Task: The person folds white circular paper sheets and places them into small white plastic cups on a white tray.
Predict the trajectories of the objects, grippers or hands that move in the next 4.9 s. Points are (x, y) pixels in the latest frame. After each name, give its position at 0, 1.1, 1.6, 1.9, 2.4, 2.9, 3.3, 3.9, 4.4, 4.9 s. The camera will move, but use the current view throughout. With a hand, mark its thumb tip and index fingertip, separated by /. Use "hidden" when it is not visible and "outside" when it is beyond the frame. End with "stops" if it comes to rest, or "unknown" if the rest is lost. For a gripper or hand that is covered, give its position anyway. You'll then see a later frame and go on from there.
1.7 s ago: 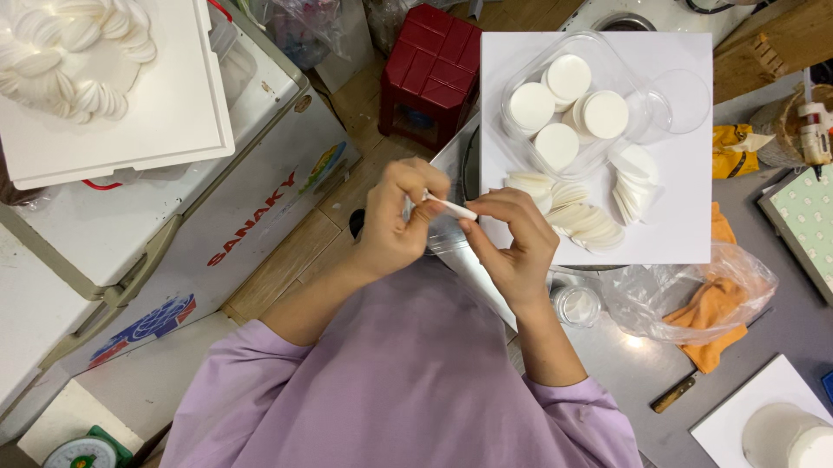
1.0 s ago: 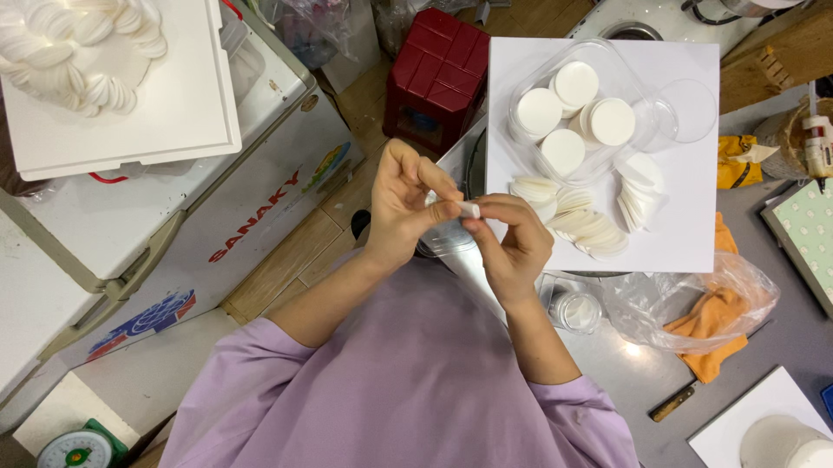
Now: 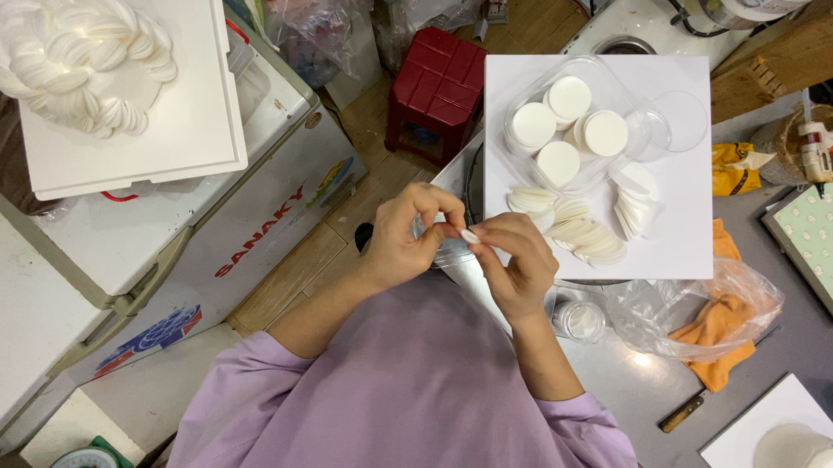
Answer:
white circular paper sheet: (469, 237) (479, 272) (512, 256) (558, 251) (567, 243) (570, 207) (544, 195) (513, 224) stops
left hand: (463, 220)/(434, 218) (462, 259)/(442, 227) (479, 252)/(476, 224) (515, 243)/(510, 208) (533, 201)/(535, 196) (540, 200)/(539, 197) (515, 193)/(527, 182) (525, 209)/(532, 186) (452, 223)/(452, 208) (430, 250)/(430, 243)
right hand: (466, 241)/(481, 232) (495, 278)/(495, 275) (513, 267)/(520, 256) (562, 265)/(572, 261) (566, 252)/(579, 254) (573, 215)/(585, 213) (550, 212)/(550, 203) (619, 212)/(628, 206) (552, 180)/(554, 153) (550, 181)/(557, 152)

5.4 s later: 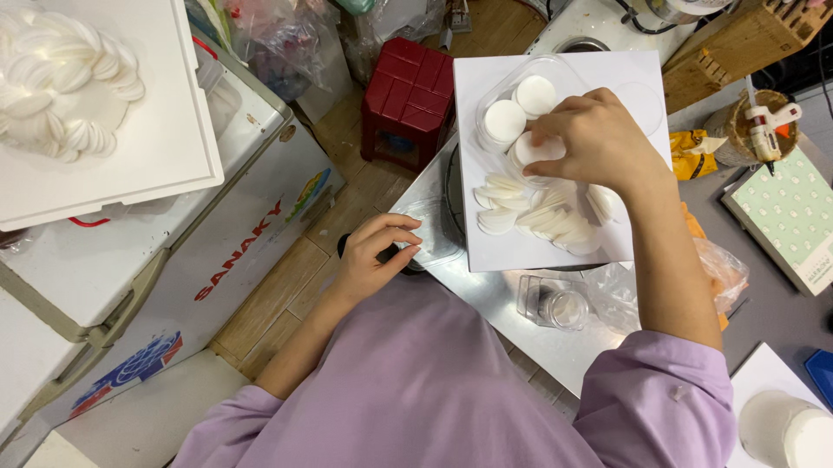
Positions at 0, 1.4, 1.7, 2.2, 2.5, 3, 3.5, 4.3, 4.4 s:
white circular paper sheet: (539, 151) (498, 237) (486, 229) (467, 233) (465, 230) (461, 225) (452, 217) (461, 218) (460, 220)
left hand: (417, 247)/(416, 242) (481, 233)/(476, 218) (469, 227)/(462, 217) (471, 237)/(466, 205) (452, 231)/(465, 228) (447, 214)/(444, 215) (449, 200)/(435, 209) (445, 210)/(420, 204) (447, 212)/(418, 216)
right hand: (530, 174)/(537, 141) (483, 251)/(492, 233) (480, 239)/(486, 232) (463, 241)/(470, 246) (454, 237)/(465, 238) (455, 227)/(464, 224) (455, 225)/(465, 221) (468, 220)/(476, 222) (464, 225)/(477, 219)

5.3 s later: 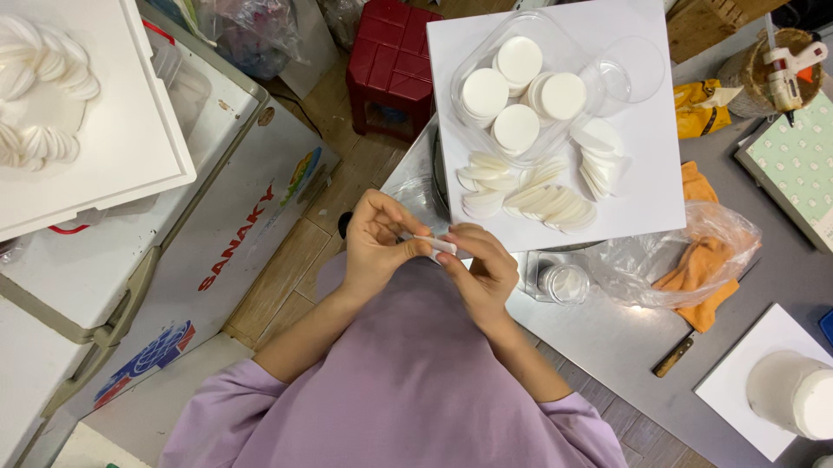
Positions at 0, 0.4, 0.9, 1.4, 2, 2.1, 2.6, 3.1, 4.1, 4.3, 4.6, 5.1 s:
white circular paper sheet: (440, 247) (478, 256) (503, 215) (490, 198) (500, 195) stops
left hand: (426, 241)/(395, 222) (454, 254)/(438, 232) (481, 195)/(480, 187) (478, 206)/(478, 194) (488, 213)/(476, 152) (486, 218)/(481, 154) (494, 222)/(485, 149) (489, 191)/(491, 149) (494, 161)/(465, 105) (488, 207)/(484, 152) (475, 227)/(494, 183) (472, 238)/(481, 208)
right hand: (435, 256)/(446, 240) (488, 261)/(496, 263) (502, 225)/(501, 226) (498, 211)/(491, 204) (490, 215)/(531, 172) (488, 211)/(527, 172) (550, 225)/(578, 187) (503, 203)/(514, 172) (602, 213)/(591, 185) (624, 228)/(617, 198) (654, 256)/(660, 217) (604, 238)/(629, 194)

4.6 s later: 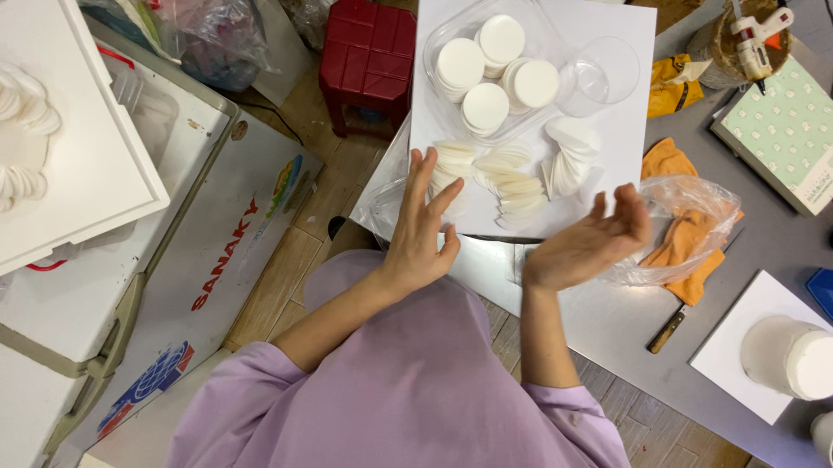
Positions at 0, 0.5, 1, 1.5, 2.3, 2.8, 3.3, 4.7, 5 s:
white circular paper sheet: (461, 62) (461, 62) (461, 62) (461, 62) (461, 62) (461, 62) (454, 82) (462, 71) (496, 80)
left hand: (450, 227)/(461, 182) (448, 237)/(451, 208) (493, 224)/(488, 217) (497, 202)/(487, 205) (485, 193)/(477, 200) (479, 222)/(477, 214) (437, 246)/(430, 241) (429, 250)/(424, 246) (426, 217)/(417, 205)
right hand: (628, 241)/(632, 200) (576, 227)/(597, 180) (614, 252)/(636, 227) (577, 229)/(593, 209) (523, 201)/(529, 193) (495, 118)/(506, 100) (453, 111)/(468, 72) (457, 104)/(476, 59) (498, 104)/(512, 72)

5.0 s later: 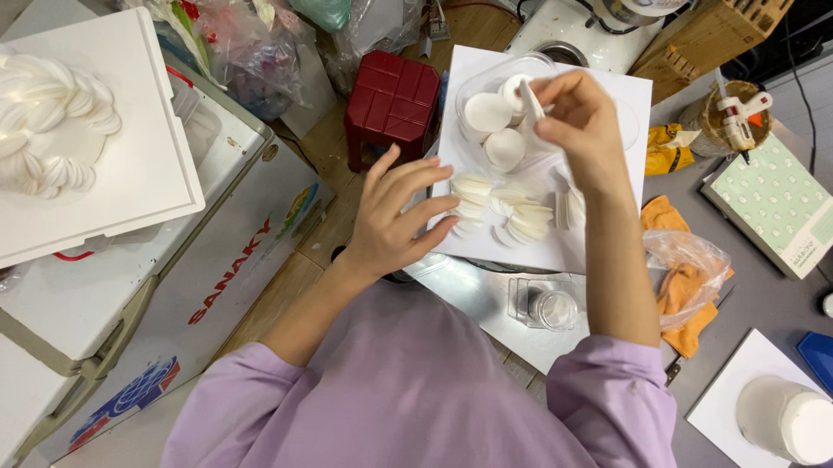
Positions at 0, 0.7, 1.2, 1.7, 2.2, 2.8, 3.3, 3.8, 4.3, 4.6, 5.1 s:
white circular paper sheet: (532, 107) (486, 232) (479, 218) (474, 224) (448, 223) (454, 222) (449, 223) (451, 228) (444, 238) (440, 232) (438, 231)
left hand: (458, 219)/(452, 207) (488, 246)/(479, 230) (463, 226)/(450, 210) (456, 230)/(436, 210) (454, 222)/(448, 207) (437, 214)/(435, 218) (442, 222)/(411, 213) (449, 227)/(420, 200) (442, 229)/(419, 228) (441, 229)/(414, 205) (435, 226)/(401, 217)
right hand: (534, 126)/(545, 102) (515, 258)/(493, 218) (470, 237)/(478, 216) (466, 242)/(470, 225) (446, 229)/(458, 226) (448, 226)/(458, 220) (443, 229)/(457, 221) (453, 229)/(463, 221) (434, 234)/(447, 229) stops

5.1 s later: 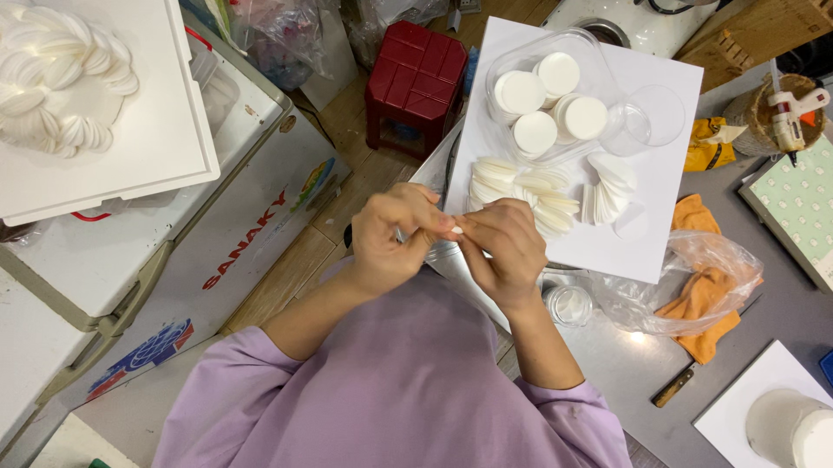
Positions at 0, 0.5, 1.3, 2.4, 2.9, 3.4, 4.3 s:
white circular paper sheet: (457, 230) (459, 233) (476, 235) (540, 262) (482, 226) (491, 201) (488, 217)
left hand: (454, 225)/(419, 214) (458, 227)/(432, 226) (462, 231)/(455, 222) (473, 234)/(478, 209) (481, 207)/(480, 202) (465, 200)/(476, 196) (399, 244)/(401, 249)
right hand: (450, 227)/(463, 222) (454, 231)/(467, 227) (479, 233)/(493, 233) (543, 268)/(553, 265) (486, 239)/(486, 236) (497, 219)/(491, 206) (514, 126)/(529, 91)

